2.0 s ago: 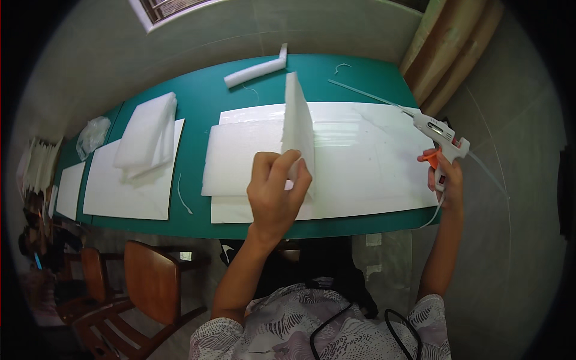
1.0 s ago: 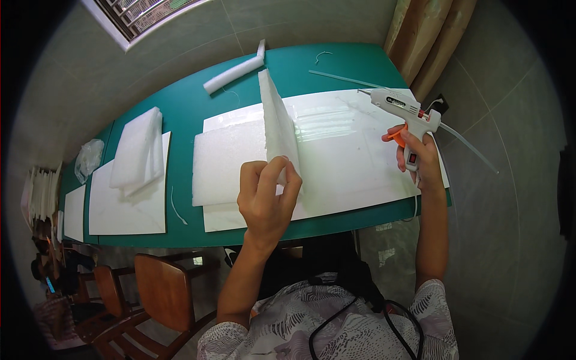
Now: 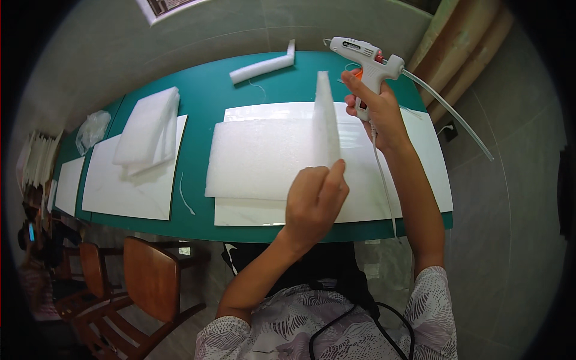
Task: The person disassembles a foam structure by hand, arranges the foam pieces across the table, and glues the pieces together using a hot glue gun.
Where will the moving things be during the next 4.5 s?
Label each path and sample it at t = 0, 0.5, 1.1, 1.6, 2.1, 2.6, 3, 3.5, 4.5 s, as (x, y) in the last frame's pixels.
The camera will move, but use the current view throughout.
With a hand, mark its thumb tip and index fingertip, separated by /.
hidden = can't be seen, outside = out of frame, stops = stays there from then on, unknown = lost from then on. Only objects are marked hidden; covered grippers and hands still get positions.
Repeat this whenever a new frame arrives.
white hot glue gun: (369, 61) (351, 58) (356, 63) (357, 67) (356, 72) (358, 75) (358, 76) (358, 77) (362, 83)
white square foam panel: (326, 130) (335, 131) (340, 139) (339, 140) (338, 133) stops
left hand: (335, 172)/(339, 159) (340, 181)/(348, 158) (332, 208)/(307, 191) (325, 202)/(309, 187) (345, 192)/(346, 158) (336, 187)/(346, 160) (334, 188)/(343, 160) (333, 189)/(341, 160) (344, 193)/(331, 151)
right hand: (345, 74)/(350, 78) (322, 85)/(335, 76) (328, 85)/(342, 81) (329, 87)/(344, 84) (330, 86)/(344, 86) (331, 87)/(346, 86) (331, 88)/(345, 88) (332, 88)/(343, 90) (344, 83)/(346, 90)

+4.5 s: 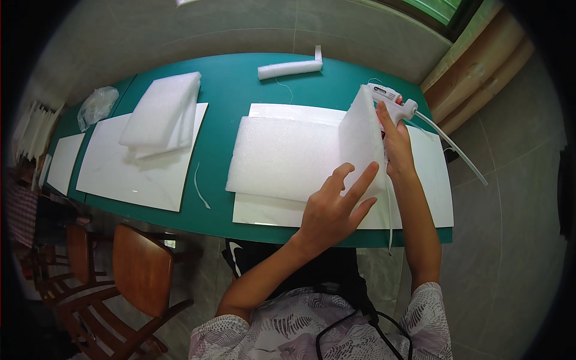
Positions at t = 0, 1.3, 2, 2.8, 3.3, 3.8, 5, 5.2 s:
white hot glue gun: (393, 103) (377, 117) (376, 117) (372, 119) (375, 118) (381, 120) (403, 122) (406, 123)
white square foam panel: (361, 142) (342, 146) (342, 145) (335, 145) (335, 147) (337, 144) (362, 148) (363, 148)
left hand: (369, 200)/(369, 161) (334, 144)/(335, 124) (335, 145)/(336, 124) (352, 112)/(353, 91) (353, 116)/(353, 96) (347, 109)/(346, 91) (241, 138)/(239, 127) (221, 140)/(216, 128)
right hand: (381, 101)/(375, 106) (355, 123)/(361, 127) (353, 124)/(360, 128) (349, 128)/(357, 131) (353, 126)/(358, 129) (360, 127)/(363, 131) (390, 130)/(390, 132) (389, 128)/(389, 129)

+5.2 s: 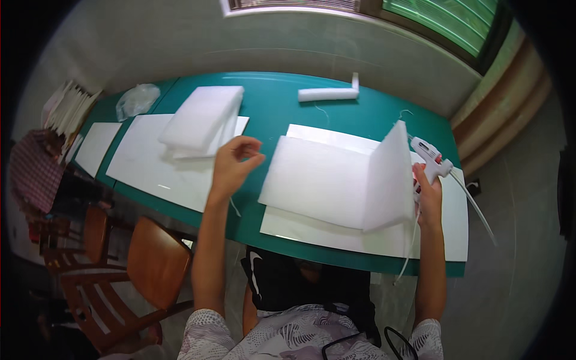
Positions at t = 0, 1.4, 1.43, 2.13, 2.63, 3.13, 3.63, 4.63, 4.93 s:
white hot glue gun: (432, 159) (423, 161) (424, 160) (423, 145) (421, 146) (425, 148) (421, 160) (391, 165) (349, 164)
white square foam panel: (390, 180) (391, 183) (391, 183) (385, 181) (385, 176) (386, 167) (391, 153) (392, 179) (392, 187)
white square foam panel: (203, 118) (240, 128) (245, 134) (252, 142) (239, 162) stops
left hand: (258, 157)/(255, 145) (204, 149)/(175, 128) (212, 157)/(183, 135) (244, 181)/(200, 155) (388, 248)/(386, 203) (399, 228)/(403, 197) (413, 201)/(404, 173) (417, 192)/(409, 171) (350, 184)/(363, 179)
right hand: (416, 163)/(416, 164) (411, 162)/(408, 161) (409, 161)/(406, 161) (398, 154)/(405, 158) (398, 153)/(404, 157) (409, 156)/(410, 158) (411, 199)/(415, 168) (435, 193)/(411, 172) (418, 187)/(406, 176)

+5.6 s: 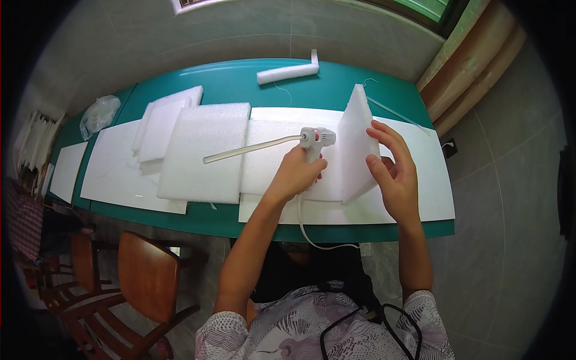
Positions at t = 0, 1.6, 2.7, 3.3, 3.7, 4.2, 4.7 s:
white hot glue gun: (315, 140) (316, 135) (315, 163) (310, 174) (310, 198) (313, 204) (312, 204)
left hand: (323, 163)/(319, 160) (326, 154)/(322, 158) (325, 185)/(322, 188) (319, 195)/(318, 197) (320, 220)/(317, 220) (321, 225)/(318, 226) (319, 226)/(316, 228)

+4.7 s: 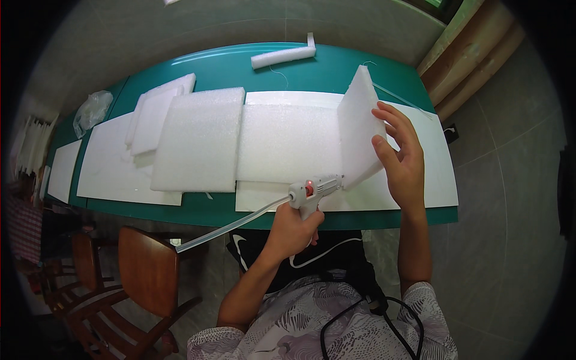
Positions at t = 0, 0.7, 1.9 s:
white hot glue gun: (312, 191) (284, 187) (277, 185)
white square foam panel: (362, 128) (357, 129) (346, 128)
left hand: (320, 213)/(317, 216) (299, 207)/(297, 202) (293, 204)/(288, 200)
right hand: (374, 138)/(376, 112) (363, 143)/(369, 112) (352, 145)/(355, 112)

